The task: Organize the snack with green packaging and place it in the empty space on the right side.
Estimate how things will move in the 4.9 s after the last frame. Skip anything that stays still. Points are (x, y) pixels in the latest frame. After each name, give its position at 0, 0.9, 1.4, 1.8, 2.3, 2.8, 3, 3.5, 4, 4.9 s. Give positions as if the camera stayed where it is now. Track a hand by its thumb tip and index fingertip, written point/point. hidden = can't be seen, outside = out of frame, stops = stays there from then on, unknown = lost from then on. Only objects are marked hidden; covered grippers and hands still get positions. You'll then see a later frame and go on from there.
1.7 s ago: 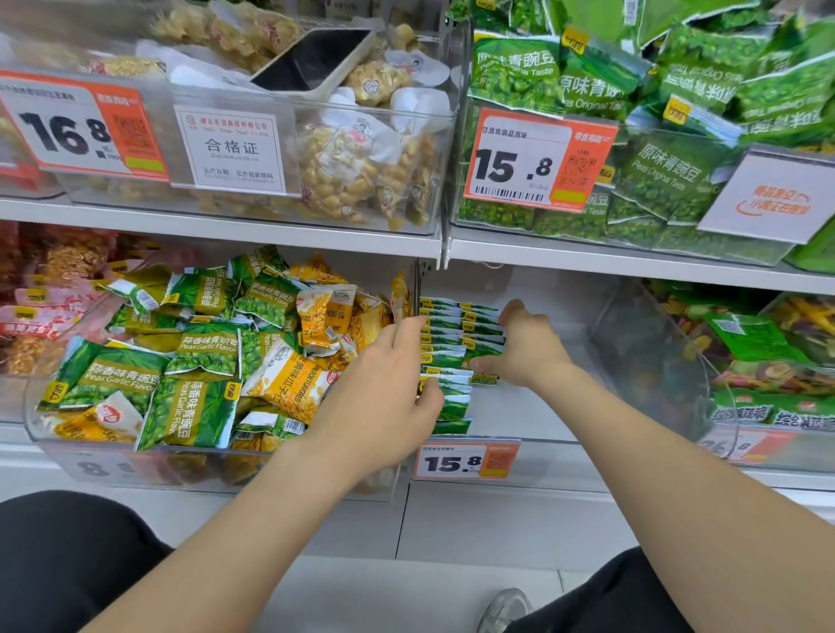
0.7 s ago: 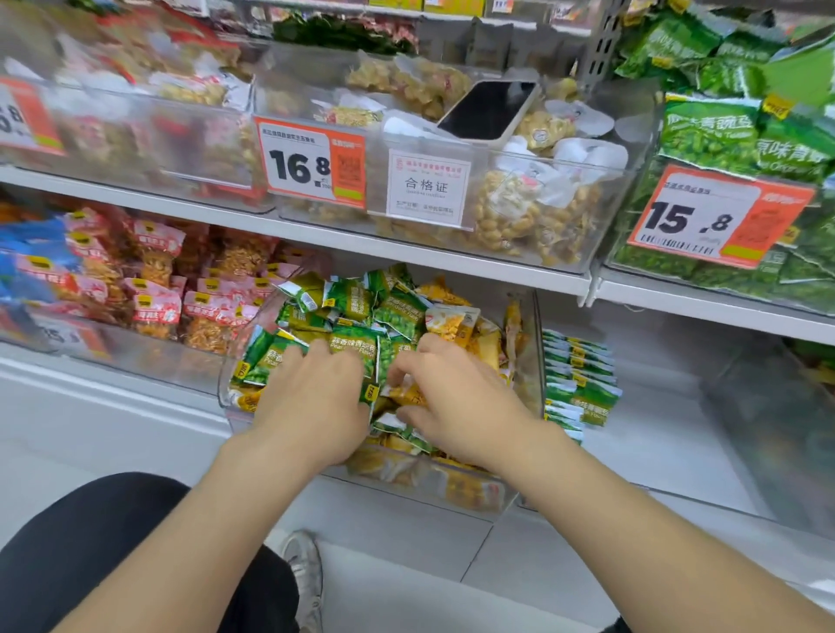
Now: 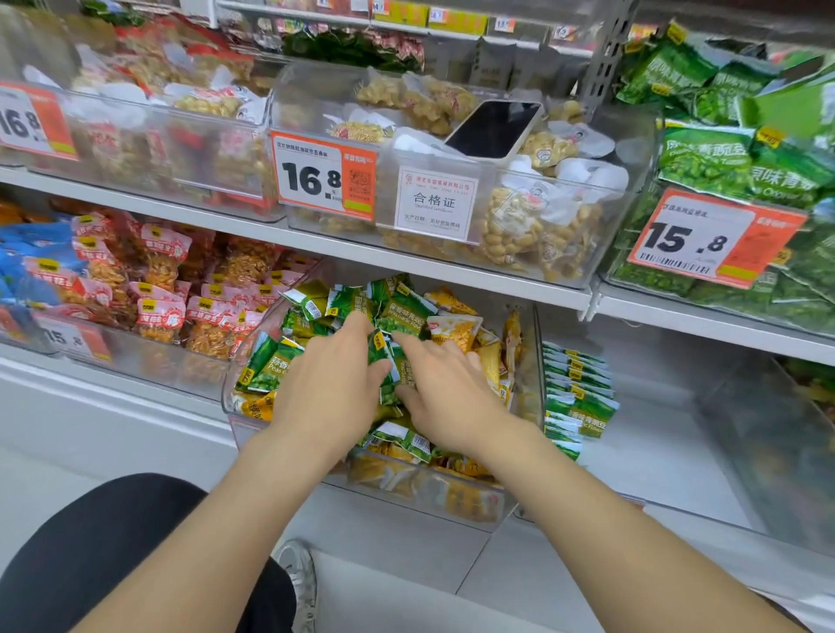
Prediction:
green pea snack packet: (380, 350) (424, 331) (493, 337) (582, 391) (597, 424) (594, 420) (590, 416) (597, 412) (607, 406) hidden
green pea snack packet: (401, 365) (477, 343) (510, 362) (612, 390) (603, 441) (599, 435) (600, 437) (600, 448) (608, 434) hidden
green pea snack packet: hidden hidden hidden (358, 403) (358, 403) (358, 403) (358, 403) (358, 403) (391, 402) (442, 363)
green pea snack packet: hidden hidden hidden hidden (416, 435) (416, 435) (416, 435) (416, 435) (416, 435) (491, 341)
left hand: (390, 352)/(368, 323) (435, 356)/(416, 310) (517, 374)/(515, 326) (565, 415)/(550, 360) (561, 399)/(557, 364) (553, 400)/(556, 371) (555, 400)/(556, 370) (563, 398)/(555, 369) (367, 400)/(371, 376) (458, 342)/(443, 346)
right hand: (399, 386)/(399, 332) (494, 331)/(491, 319) (513, 350)/(528, 327) (594, 390)/(597, 364) (590, 443)/(594, 401) (585, 436)/(598, 405) (588, 439)/(616, 414) (613, 416)/(600, 418) (416, 411)/(417, 402) (490, 327)/(487, 320)

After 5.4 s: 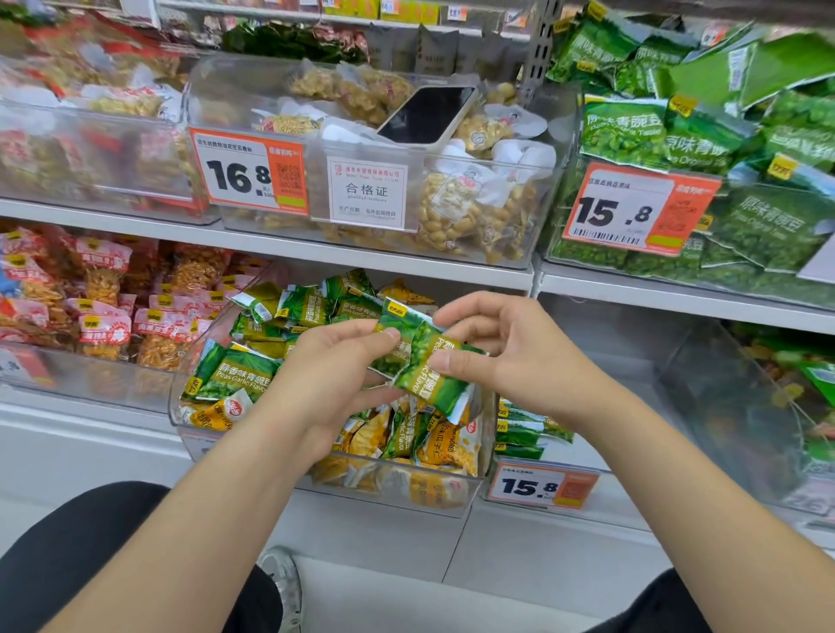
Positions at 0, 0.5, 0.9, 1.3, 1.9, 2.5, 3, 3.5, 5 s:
green pea snack packet: (399, 334) (424, 357) (461, 359) (558, 382) (569, 420) (555, 412) (560, 410) hidden hidden
green pea snack packet: (438, 371) (456, 364) (495, 358) (581, 374) (574, 436) (562, 427) (566, 431) (576, 422) hidden
green pea snack packet: (310, 356) (310, 356) (310, 356) (310, 356) (310, 356) (310, 356) (310, 356) hidden (368, 367)
green pea snack packet: hidden hidden hidden hidden (406, 432) (406, 432) (406, 432) (406, 432) (411, 364)
left hand: (400, 331)/(404, 330) (464, 374)/(461, 347) (487, 374)/(482, 344) (526, 384)/(517, 348) (497, 409)/(516, 407) (496, 411)/(518, 415) (508, 385)/(510, 355) (342, 382)/(376, 370) (359, 374)/(367, 345)
right hand: (436, 356)/(436, 323) (442, 363)/(455, 310) (493, 388)/(483, 329) (566, 382)/(557, 355) (564, 445)/(555, 402) (553, 432)/(558, 395) (579, 447)/(587, 399) (434, 402)/(404, 403) (394, 315)/(400, 334)

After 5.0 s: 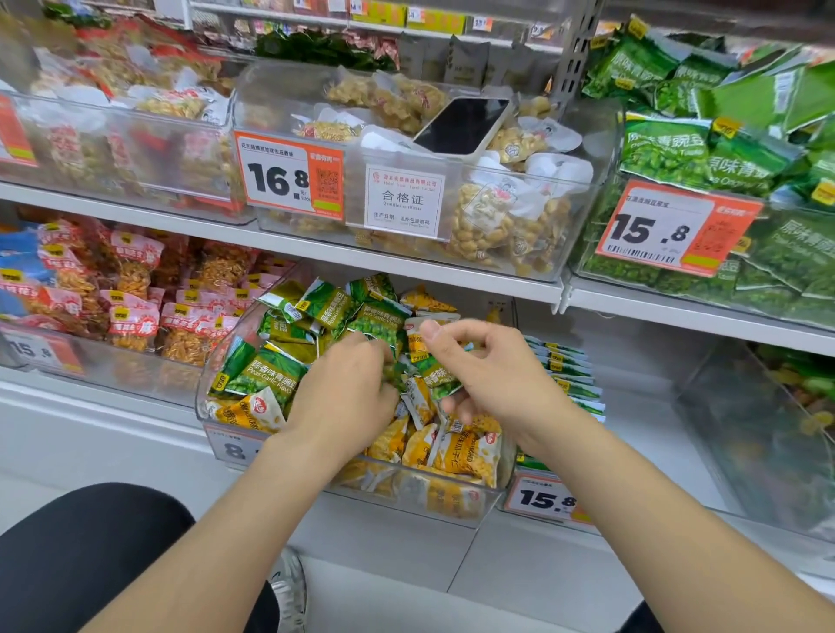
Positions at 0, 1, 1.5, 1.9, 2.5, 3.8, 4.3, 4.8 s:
green pea snack packet: (390, 372) (462, 374) (458, 360) (506, 357) (602, 406) (584, 442) hidden hidden
green pea snack packet: (438, 372) (504, 350) (502, 360) (522, 361) (613, 403) (582, 453) (587, 460) (587, 460)
left hand: (382, 379)/(390, 350) (464, 363)/(450, 333) (456, 336)/(475, 336) (537, 393)/(502, 337) (580, 420)/(586, 380) (549, 442)/(576, 420) (526, 414)/(527, 377) (331, 369)/(329, 349)
right hand: (424, 323)/(427, 342) (491, 357)/(492, 337) (503, 342)/(499, 325) (521, 352)/(525, 318) (609, 408)/(602, 395) (576, 469)/(590, 425) (566, 394)/(563, 391) (400, 383)/(380, 374)

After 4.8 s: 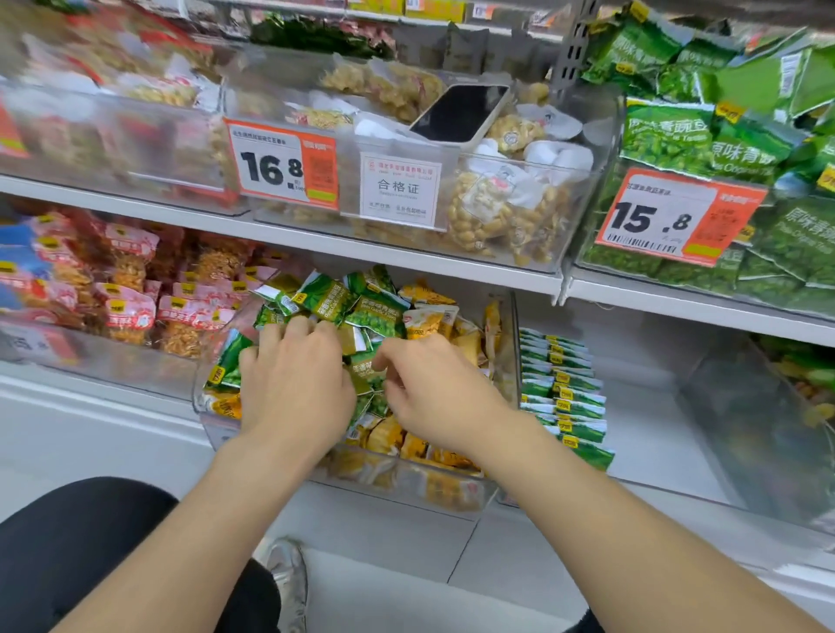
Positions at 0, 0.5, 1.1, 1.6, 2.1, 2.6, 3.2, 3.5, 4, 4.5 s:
green pea snack packet: (324, 296) (343, 321) (370, 354) (438, 355) (475, 344) (543, 385) (595, 442) (612, 453) (600, 483) (591, 469)
green pea snack packet: (374, 313) (359, 316) (417, 310) (472, 354) (504, 364) (561, 387) (603, 446) (620, 460) (604, 496) (597, 490)
left hand: (328, 362)/(327, 342) (317, 342)/(322, 283) (353, 337)/(362, 313) (422, 350)/(442, 329) (470, 345)/(490, 330) (549, 410)/(546, 361) (548, 447)/(558, 434) (544, 449)/(552, 442) (542, 445)/(553, 447) (546, 444)/(556, 447)
right hand: (398, 376)/(378, 367) (384, 345)/(369, 299) (427, 306)/(415, 280) (463, 355)/(466, 335) (513, 357)/(531, 332) (556, 407)/(538, 366) (604, 459)/(610, 442) (615, 469)/(601, 439) (626, 484)/(614, 478) (605, 473)/(609, 433)

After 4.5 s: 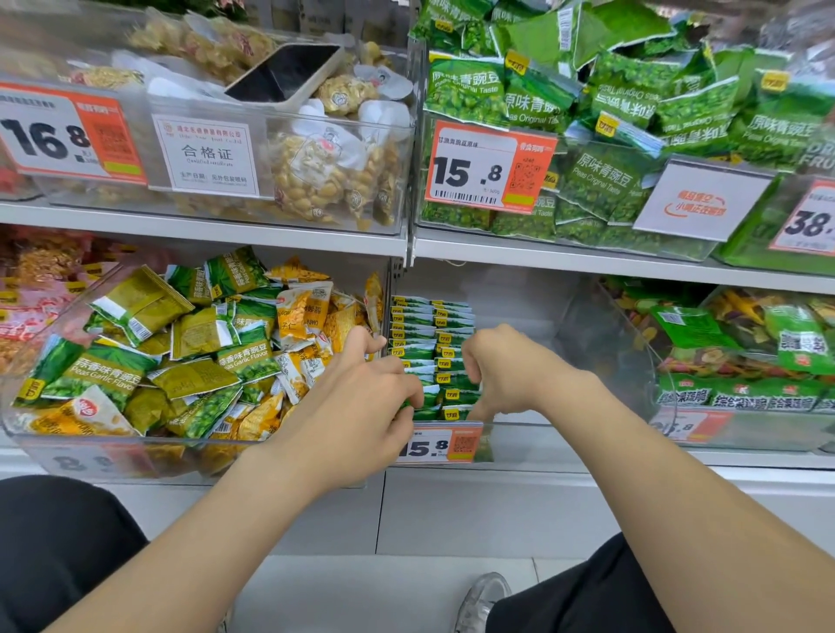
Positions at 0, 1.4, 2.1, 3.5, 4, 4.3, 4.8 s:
green pea snack packet: (142, 304) (142, 304) (142, 304) hidden (208, 298) (281, 311) (381, 323)
green pea snack packet: hidden hidden hidden hidden (241, 307) (318, 307) (394, 324)
left hand: (410, 401)/(423, 403) (389, 356)/(386, 299) (391, 355)/(377, 299) (161, 323)/(167, 291) (200, 299)/(207, 291) (305, 336)/(302, 305) (393, 336)/(389, 302)
right hand: (479, 419)/(481, 382) (471, 326)/(479, 313) (466, 381)/(483, 379) (224, 404)/(199, 368) (262, 306)/(255, 302) (334, 312)/(321, 301) (395, 342)/(396, 269)

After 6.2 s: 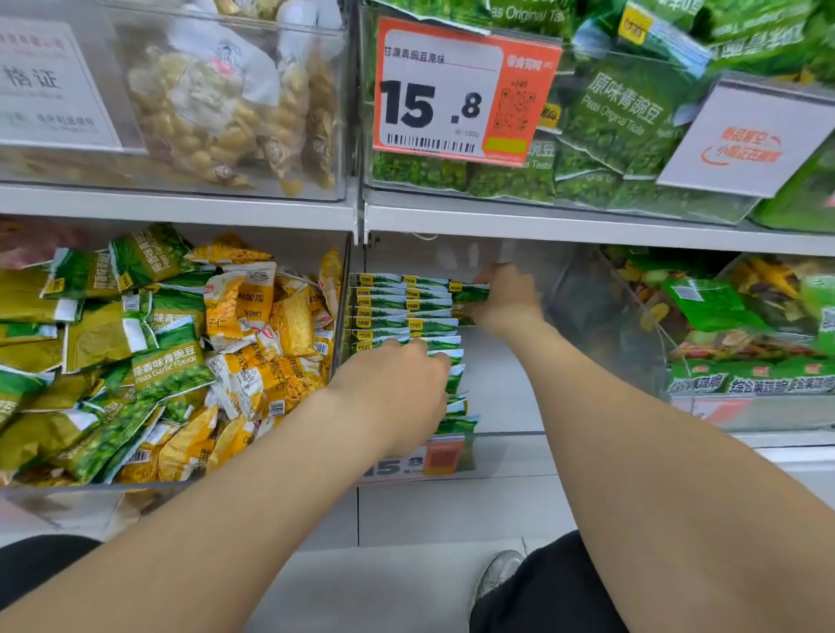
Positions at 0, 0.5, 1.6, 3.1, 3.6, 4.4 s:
green pea snack packet: hidden hidden hidden (382, 315) (488, 310) (472, 305)
green pea snack packet: (170, 367) (170, 367) (126, 348) (412, 309) (495, 316) (474, 318)
left hand: (439, 385)/(430, 368) (394, 342)/(386, 361) (49, 395)/(6, 358) (385, 353)/(368, 283) (425, 367)/(417, 362) (453, 391)/(429, 380)
right hand: (471, 305)/(478, 284) (455, 307)/(449, 314) (146, 357)/(137, 332) (407, 335)/(399, 303) (499, 328)/(496, 294) (484, 327)/(496, 320)

